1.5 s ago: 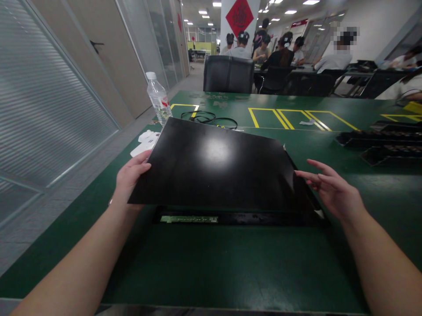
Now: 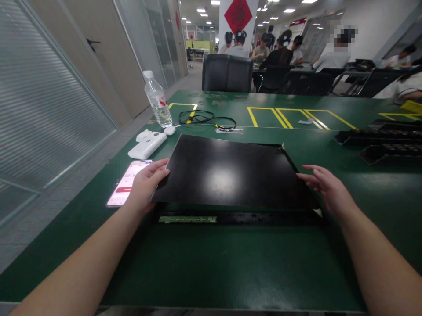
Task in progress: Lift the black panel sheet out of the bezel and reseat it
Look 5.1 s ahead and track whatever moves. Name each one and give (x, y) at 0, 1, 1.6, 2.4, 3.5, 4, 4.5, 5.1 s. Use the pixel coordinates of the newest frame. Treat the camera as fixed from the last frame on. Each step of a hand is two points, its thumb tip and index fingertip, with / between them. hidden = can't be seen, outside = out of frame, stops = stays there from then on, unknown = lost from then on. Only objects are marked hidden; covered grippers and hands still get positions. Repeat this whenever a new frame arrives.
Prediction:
right hand: (310, 169)/(301, 168) (300, 173)/(295, 172) (299, 173)/(295, 174) (297, 178)/(294, 177) (295, 179)/(294, 180) (294, 180)/(294, 181) (296, 180)/(295, 180) (298, 180)/(296, 179)

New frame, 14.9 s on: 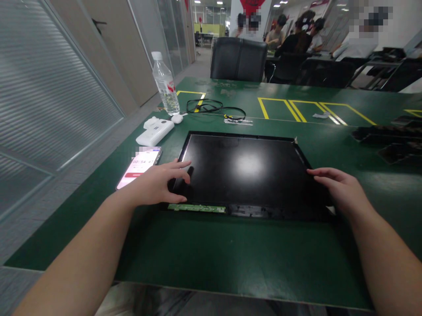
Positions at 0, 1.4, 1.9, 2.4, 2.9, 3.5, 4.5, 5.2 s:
left hand: (185, 201)/(186, 186) (183, 199)/(178, 189) (185, 200)/(183, 185) (185, 199)/(179, 188) (188, 174)/(184, 159) (178, 169)/(182, 165) (186, 159)/(179, 151) (185, 166)/(187, 153)

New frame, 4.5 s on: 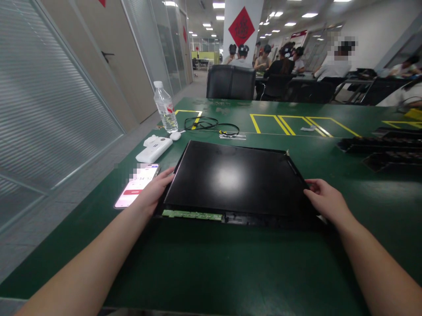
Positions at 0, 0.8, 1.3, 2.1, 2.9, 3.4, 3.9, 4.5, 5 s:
black panel sheet: (237, 177) (236, 177) (234, 177) (237, 167) (315, 159) (352, 164) (342, 164) (334, 164) (334, 164)
left hand: (183, 175)/(177, 167) (182, 181)/(184, 169) (179, 173)/(182, 173) (181, 172)/(179, 157) (187, 186)/(188, 173) (190, 192)/(190, 182) stops
right hand: (304, 189)/(303, 183) (305, 188)/(301, 183) (304, 189)/(299, 182) (306, 180)/(304, 176) (355, 179)/(358, 170) (374, 184)/(383, 181) (353, 186)/(364, 184) (343, 188)/(353, 184) (343, 188)/(352, 184)

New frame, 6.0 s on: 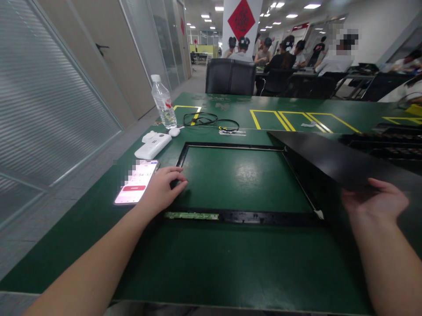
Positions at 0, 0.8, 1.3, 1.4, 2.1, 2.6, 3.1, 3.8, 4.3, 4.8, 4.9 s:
black panel sheet: (343, 158) (272, 166) (236, 170) (226, 165) (224, 165) (226, 165) (229, 166) (231, 168) (233, 167) stops
left hand: (188, 182)/(186, 183) (158, 154)/(182, 162) (152, 161)/(162, 148) (145, 160)/(156, 144) (154, 161)/(164, 142) (163, 164)/(175, 151) (172, 167)/(181, 154) (173, 169)/(182, 157) (176, 169)/(184, 161) stops

